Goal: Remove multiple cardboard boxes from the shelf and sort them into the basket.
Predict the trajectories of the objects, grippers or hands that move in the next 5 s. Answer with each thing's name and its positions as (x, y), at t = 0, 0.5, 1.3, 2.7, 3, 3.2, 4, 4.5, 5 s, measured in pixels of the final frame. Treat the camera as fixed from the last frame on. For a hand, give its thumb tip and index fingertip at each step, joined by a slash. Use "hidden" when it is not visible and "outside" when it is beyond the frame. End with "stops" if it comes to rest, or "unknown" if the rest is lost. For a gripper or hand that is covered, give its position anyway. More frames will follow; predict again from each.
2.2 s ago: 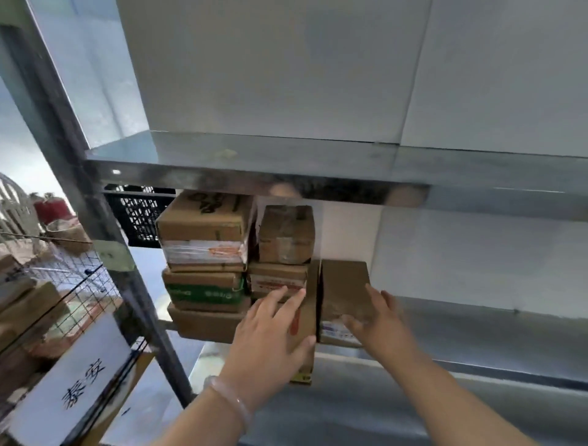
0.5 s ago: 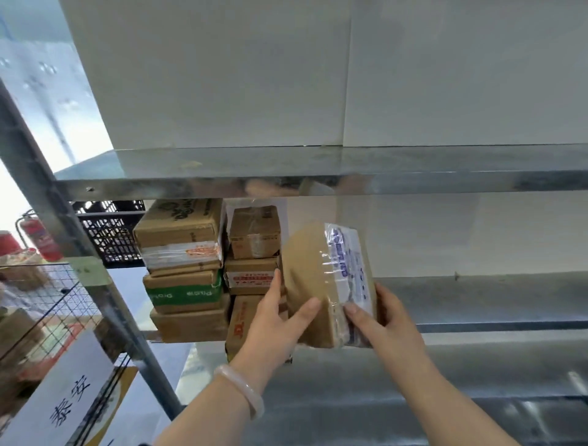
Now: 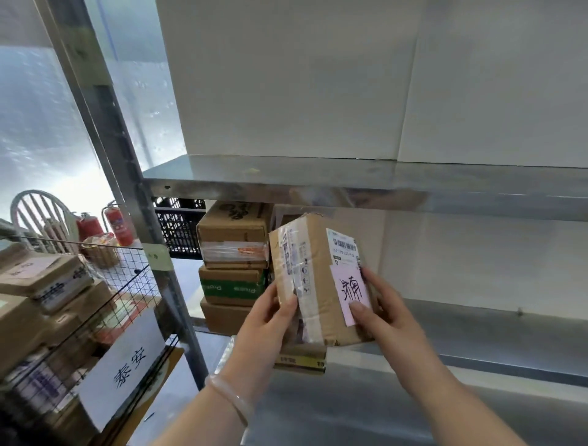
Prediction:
cardboard box with clear printed tape and pink note: (322, 280) (240, 285) outside outside stops
small cardboard box with pink note: (300, 239) (300, 239) (300, 239) (300, 239) (300, 239) (300, 239) (317, 247) (331, 261) (298, 272)
left hand: (296, 298)/(292, 276) (234, 311)/(192, 280) outside (37, 336)/outside (208, 301)/(191, 250) (257, 297)/(245, 252) (307, 274)/(283, 247) (318, 274)/(304, 256) (315, 277)/(288, 263)
right hand: (344, 304)/(358, 268) (260, 309)/(270, 252) outside (43, 360)/(71, 282) (214, 306)/(235, 251) (271, 294)/(288, 250) (333, 263)/(334, 240) (363, 271)/(358, 249) (315, 313)/(319, 261)

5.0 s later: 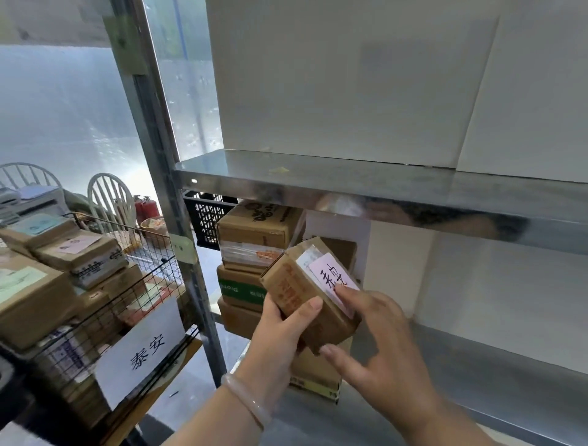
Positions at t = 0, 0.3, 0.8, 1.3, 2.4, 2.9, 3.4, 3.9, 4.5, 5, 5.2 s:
small cardboard box with pink note: (312, 292) (263, 295) (122, 289) outside outside outside stops
cardboard box with red-and-white tape and pink note: (342, 254) (342, 254) (342, 254) (342, 254) (342, 254) (342, 254) (342, 254) (342, 254) (334, 279) (347, 305) (347, 310)
left hand: (328, 304)/(304, 278) (259, 311)/(254, 284) (64, 305)/(23, 271) outside outside outside (140, 306)/(141, 253) (284, 306)/(280, 262) (316, 315)/(302, 276) (328, 308)/(307, 285) (321, 319)/(308, 294)
right hand: (323, 347)/(336, 285) (264, 350)/(280, 272) (102, 333)/(112, 277) outside outside outside (138, 318)/(176, 260) (317, 282)/(340, 261) (351, 278)/(350, 287) (386, 320)/(386, 307) (379, 339)/(385, 315)

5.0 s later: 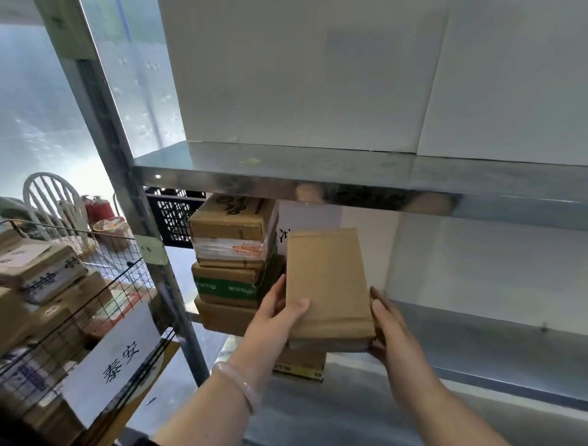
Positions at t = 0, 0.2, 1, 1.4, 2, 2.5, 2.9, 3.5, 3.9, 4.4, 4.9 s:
cardboard box with red-and-white tape and pink note: (328, 290) (329, 294) (249, 292) (157, 306) (67, 292) (29, 228) outside stops
cardboard box with white-and-orange tape and green note: (234, 230) (234, 230) (234, 230) (234, 230) (234, 230) (234, 230) (234, 230) (234, 230) (234, 230) (239, 230) (234, 252)
left hand: (311, 294)/(289, 274) (306, 306)/(290, 283) (205, 320)/(202, 282) (148, 346)/(93, 293) outside outside outside (8, 258)/outside (174, 248)/(168, 214) (217, 225)/(209, 204) (204, 280)/(199, 258)
right hand: (366, 300)/(364, 287) (362, 318)/(364, 295) (268, 325)/(290, 269) (179, 327)/(191, 264) (112, 294)/(106, 253) (50, 222)/(41, 193) outside (36, 255)/(45, 219) (184, 255)/(178, 226) (255, 210)/(265, 211) (258, 265)/(270, 238)

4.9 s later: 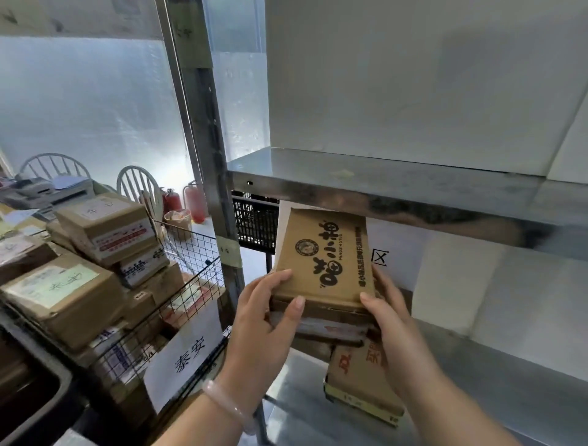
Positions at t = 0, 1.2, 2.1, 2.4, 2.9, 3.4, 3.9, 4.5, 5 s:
cardboard box with white-and-orange tape and green note: (323, 271) (321, 288) (204, 308) (103, 303) outside outside stops
left hand: (299, 301)/(294, 275) (295, 322)/(285, 292) (185, 356)/(126, 315) (28, 351)/outside outside outside outside (201, 315)/(187, 260) (370, 377)/(356, 329)
right hand: (355, 292)/(367, 263) (386, 306)/(366, 268) (242, 346)/(238, 292) (132, 335)/(124, 286) outside outside outside (201, 333)/(216, 275) (389, 379)/(404, 332)

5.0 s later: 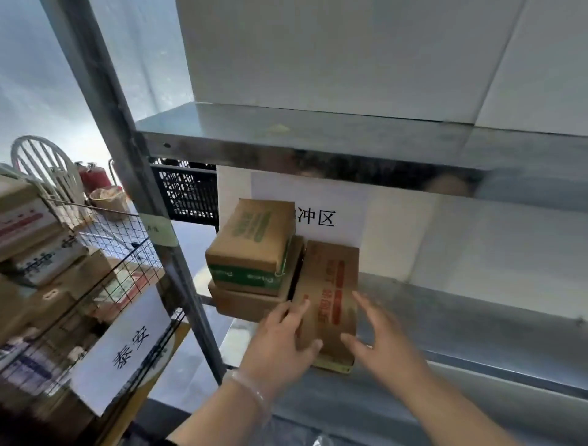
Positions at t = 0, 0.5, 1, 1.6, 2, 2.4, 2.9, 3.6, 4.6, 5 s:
long cardboard box with red print and yellow tape: (327, 302) (340, 307) (371, 321) outside outside outside outside outside outside outside
left hand: (321, 337)/(306, 293) (342, 332)/(313, 299) (391, 363)/(337, 303) outside outside outside unknown
right hand: (340, 335)/(351, 289) (355, 319)/(355, 296) (402, 363)/(409, 320) outside/(352, 425) outside outside outside unknown

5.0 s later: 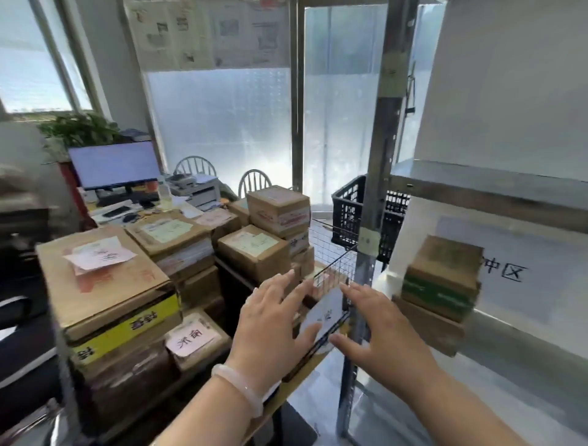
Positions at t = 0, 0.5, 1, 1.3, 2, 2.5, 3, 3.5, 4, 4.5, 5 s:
cardboard box with green tape and blue note: (443, 276) (443, 276) (456, 271) (455, 270) (418, 265) (399, 256) (318, 272) (244, 272) (230, 285) (222, 292) (235, 284)
left hand: (321, 317)/(311, 268) (458, 303)/(448, 265) (454, 265)/(427, 247) (453, 267)/(422, 252) (418, 281)/(399, 277) (401, 275)/(357, 253) (305, 286)/(268, 278) (240, 312)/(196, 306) (219, 322)/(182, 314) (220, 326)/(187, 312) (258, 316)/(230, 289)
right hand: (328, 334)/(339, 278) (474, 315)/(485, 278) (477, 271)/(475, 273) (482, 277)/(482, 261) (460, 268)/(461, 252) (410, 276)/(414, 245) (340, 301)/(333, 262) (257, 287)/(252, 255) (240, 289)/(235, 263) (233, 300)/(228, 276) (257, 299)/(249, 266)

